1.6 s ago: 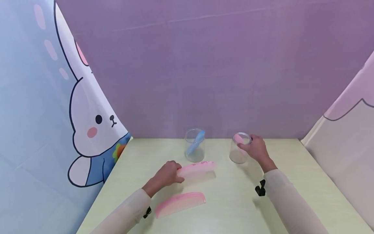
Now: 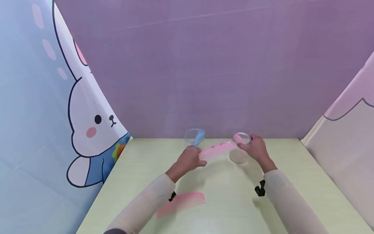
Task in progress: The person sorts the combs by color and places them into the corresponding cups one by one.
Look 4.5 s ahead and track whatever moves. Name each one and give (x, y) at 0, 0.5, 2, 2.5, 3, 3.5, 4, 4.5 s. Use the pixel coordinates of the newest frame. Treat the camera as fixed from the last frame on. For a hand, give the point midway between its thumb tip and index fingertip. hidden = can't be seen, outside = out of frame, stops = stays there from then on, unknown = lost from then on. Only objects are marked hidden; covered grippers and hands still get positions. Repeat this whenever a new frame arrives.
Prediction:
pink comb with printed pattern: (216, 151) (221, 147) (236, 136) (240, 142) stops
left hand: (201, 161) (205, 157) (229, 130) (229, 141) (211, 157) (196, 167) (185, 177) (177, 186)

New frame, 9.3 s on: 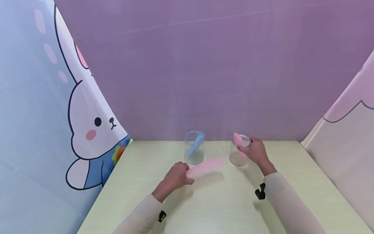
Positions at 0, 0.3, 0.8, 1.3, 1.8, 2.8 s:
plain pink comb: (203, 169) (208, 164) (213, 157) (219, 152) (223, 149) (231, 139)
left hand: (189, 178) (194, 173) (199, 168) (204, 163) (207, 160) (221, 135)

